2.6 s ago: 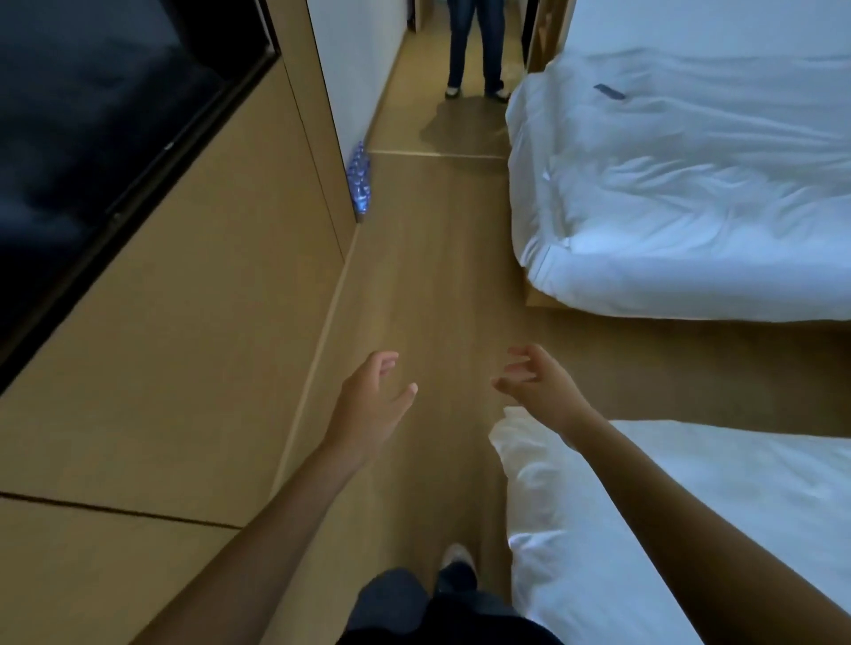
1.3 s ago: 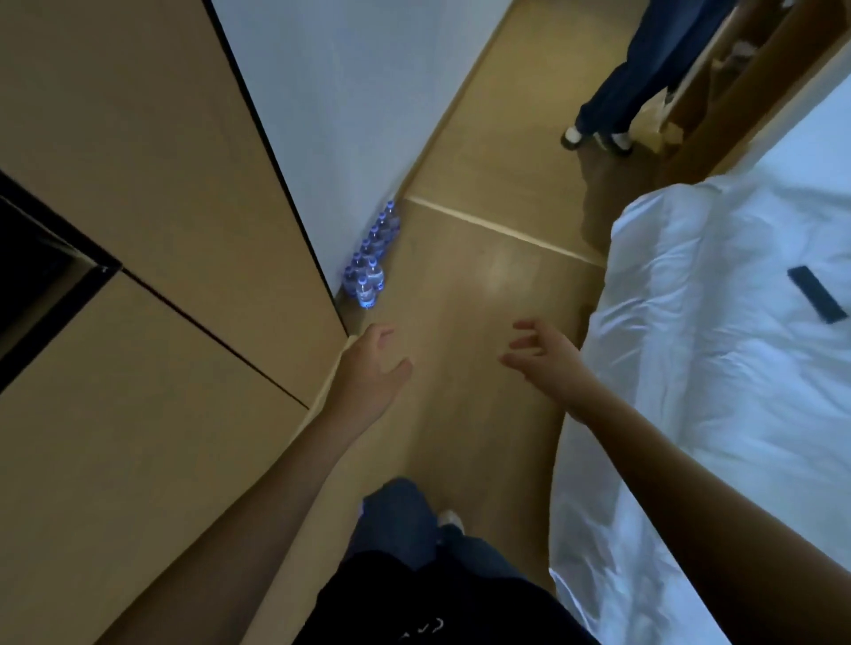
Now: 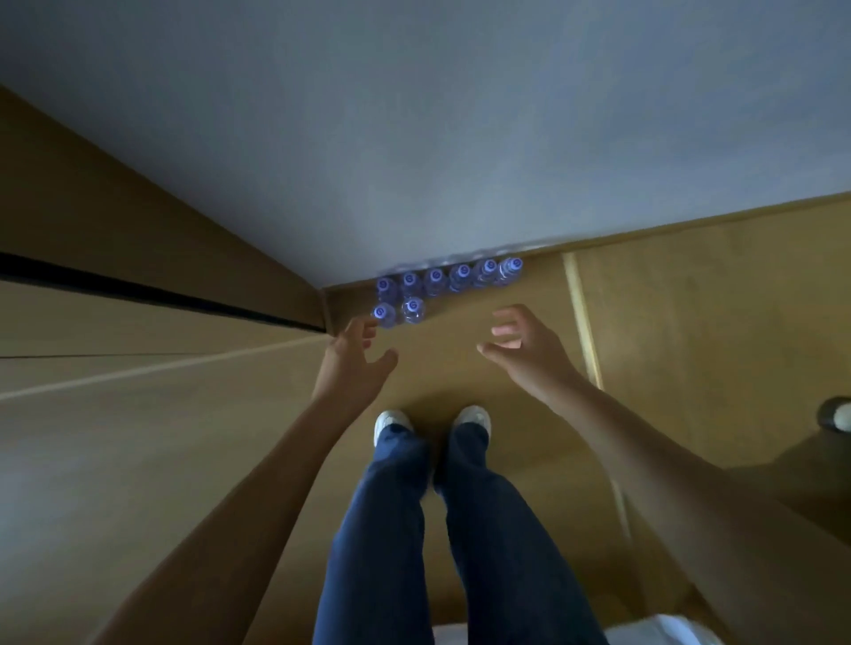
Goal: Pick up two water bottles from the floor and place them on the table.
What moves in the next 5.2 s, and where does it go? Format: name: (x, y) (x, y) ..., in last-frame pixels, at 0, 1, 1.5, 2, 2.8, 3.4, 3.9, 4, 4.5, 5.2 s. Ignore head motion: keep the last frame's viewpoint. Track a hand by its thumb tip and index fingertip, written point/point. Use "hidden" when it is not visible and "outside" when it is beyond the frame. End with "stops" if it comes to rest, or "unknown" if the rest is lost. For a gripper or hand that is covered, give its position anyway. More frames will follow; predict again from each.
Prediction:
clear water bottle with blue cap: (384, 315) (381, 314) (381, 318) (332, 341) outside outside hidden hidden hidden hidden
clear water bottle with blue cap: (414, 310) (414, 308) (414, 313) (379, 328) outside hidden hidden hidden hidden hidden
left hand: (396, 348)/(376, 320) (397, 326)/(378, 309) (396, 326)/(377, 313) (356, 357)/(330, 330) outside unknown
right hand: (479, 340)/(491, 312) (405, 325)/(413, 298) (403, 325)/(408, 308) (370, 359)/(368, 317) outside unknown

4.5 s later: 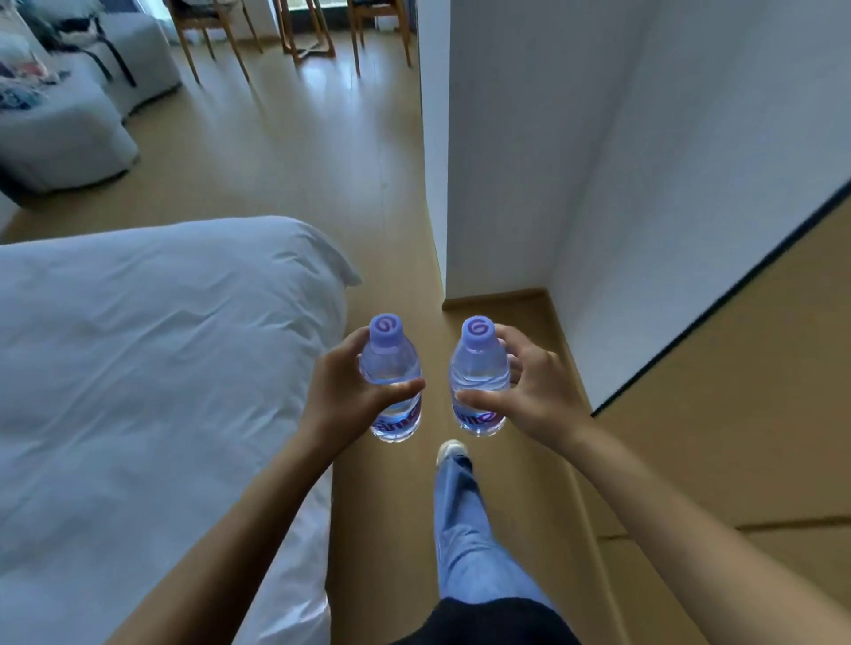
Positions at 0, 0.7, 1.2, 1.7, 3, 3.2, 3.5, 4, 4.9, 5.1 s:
clear water bottle with blue cap: (391, 379) (337, 111) (318, 29) outside outside outside outside stops
clear water bottle with blue cap: (480, 376) (380, 102) (347, 20) outside outside outside outside outside stops
left hand: (423, 386)/(400, 343) (354, 106)/(340, 89) (328, 26)/(321, 9) outside outside outside outside outside outside outside
right hand: (456, 394)/(474, 329) (366, 106)/(374, 80) (335, 20)/(346, 2) outside outside outside outside outside outside outside

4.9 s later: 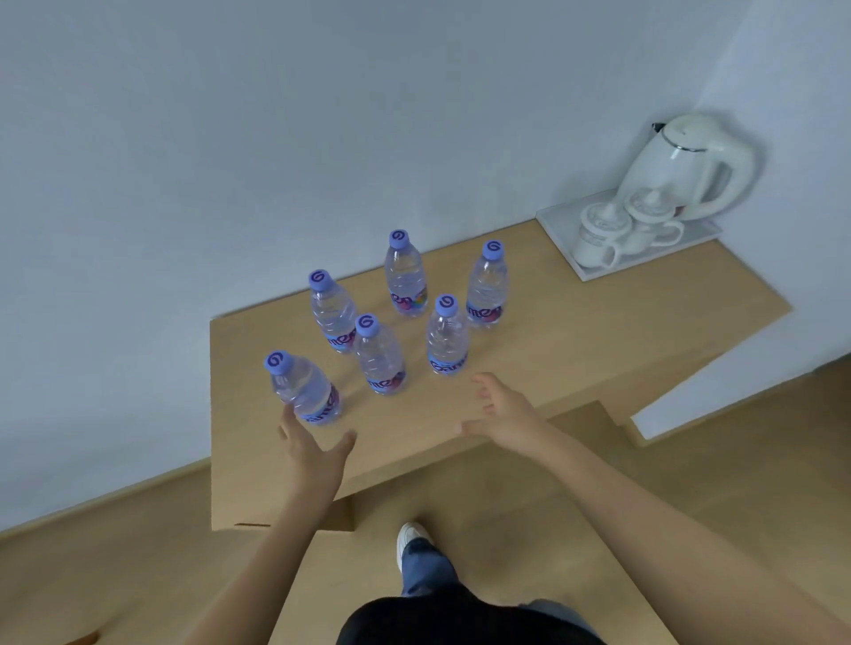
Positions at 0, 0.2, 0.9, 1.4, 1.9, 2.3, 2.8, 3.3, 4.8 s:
left hand: (355, 432)/(296, 401) (452, 454)/(403, 421) outside outside outside outside outside outside outside
right hand: (453, 429)/(470, 378) (557, 459)/(568, 405) outside outside outside outside outside outside outside

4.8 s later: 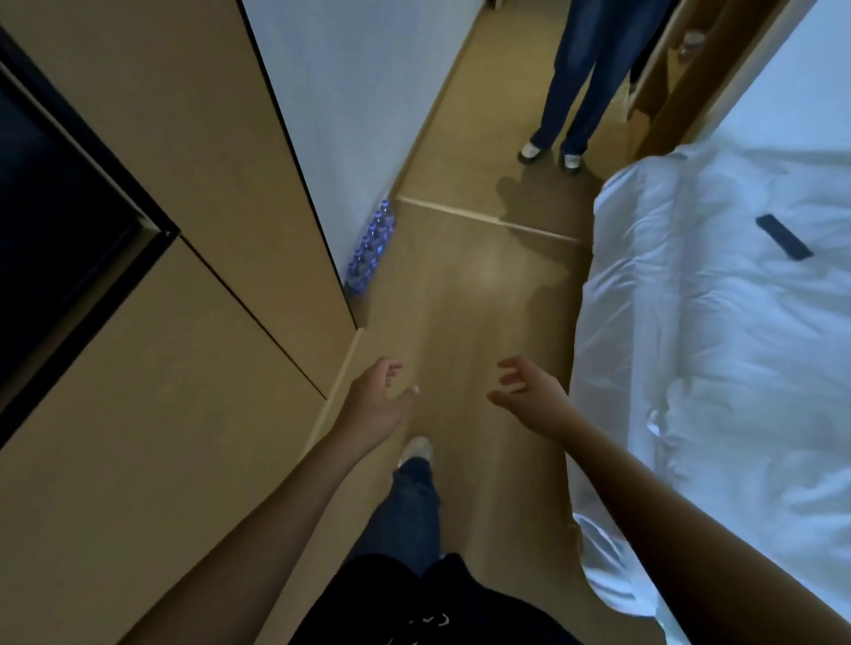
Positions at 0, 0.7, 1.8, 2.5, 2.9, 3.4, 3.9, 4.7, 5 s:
clear water bottle with blue cap: (355, 282) (355, 282) (355, 282) (355, 282) (354, 280) (357, 287) (356, 249) (359, 148) (390, 176)
clear water bottle with blue cap: (362, 267) (362, 267) (362, 267) (362, 267) (361, 266) (363, 270) (362, 224) (348, 110) (367, 135)
left hand: (417, 383)/(403, 361) (398, 170)/(384, 168) (371, 195)/(359, 201) (360, 268)/(348, 269) (369, 270)/(352, 268) (367, 277)/(356, 276) (368, 233)/(351, 233) (373, 102)/(352, 110) (403, 112)/(385, 131)
right hand: (485, 389)/(496, 361) (449, 167)/(449, 160) (381, 175)/(374, 175) (363, 252)/(355, 247) (366, 265)/(357, 257) (368, 271)/(360, 263) (363, 223)/(360, 217) (364, 90)/(340, 87) (395, 104)/(355, 121)

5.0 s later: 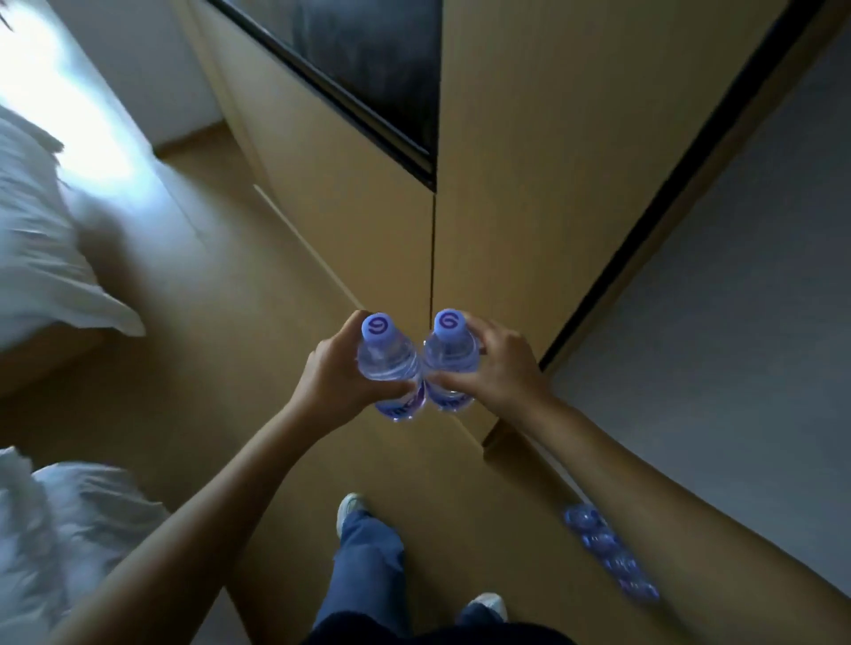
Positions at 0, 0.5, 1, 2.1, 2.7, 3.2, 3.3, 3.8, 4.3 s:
clear water bottle with blue cap: (390, 367) (43, 211) (11, 63) outside outside outside outside outside outside
clear water bottle with blue cap: (451, 360) (158, 219) (90, 91) outside outside outside outside outside outside
left hand: (417, 388)/(388, 341) (143, 258)/(126, 222) (81, 117)/(61, 99) outside outside outside outside outside outside
right hand: (424, 375)/(438, 325) (163, 244)/(163, 205) (92, 111)/(85, 85) outside outside outside outside outside outside

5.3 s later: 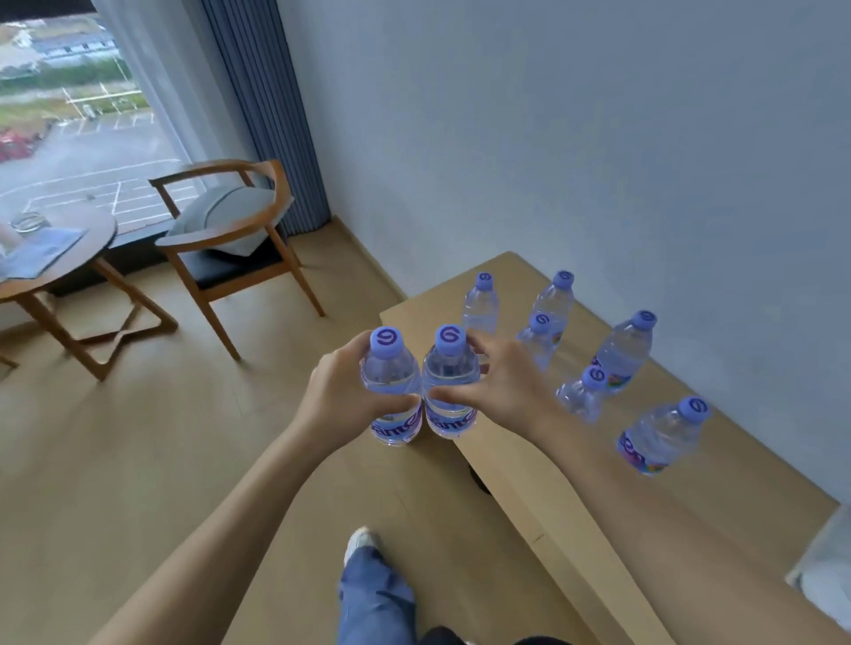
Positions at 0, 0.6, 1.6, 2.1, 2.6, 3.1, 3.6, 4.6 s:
clear water bottle with blue cap: (391, 386) (378, 220) (494, 208) (509, 223) (512, 228) stops
clear water bottle with blue cap: (451, 382) (418, 230) (523, 225) (536, 240) (539, 249) stops
left hand: (418, 397)/(399, 349) (390, 229)/(390, 203) (497, 218)/(502, 200) (509, 235)/(514, 215) (512, 240)/(519, 219) (511, 243)/(519, 218) (502, 238)/(503, 210) (480, 240)/(492, 219)
right hand: (431, 390)/(441, 352) (404, 225)/(416, 206) (511, 212)/(528, 204) (528, 226)/(543, 225) (525, 240)/(548, 232) (524, 241)/(547, 230) (528, 242)/(570, 227) (504, 246)/(542, 235)

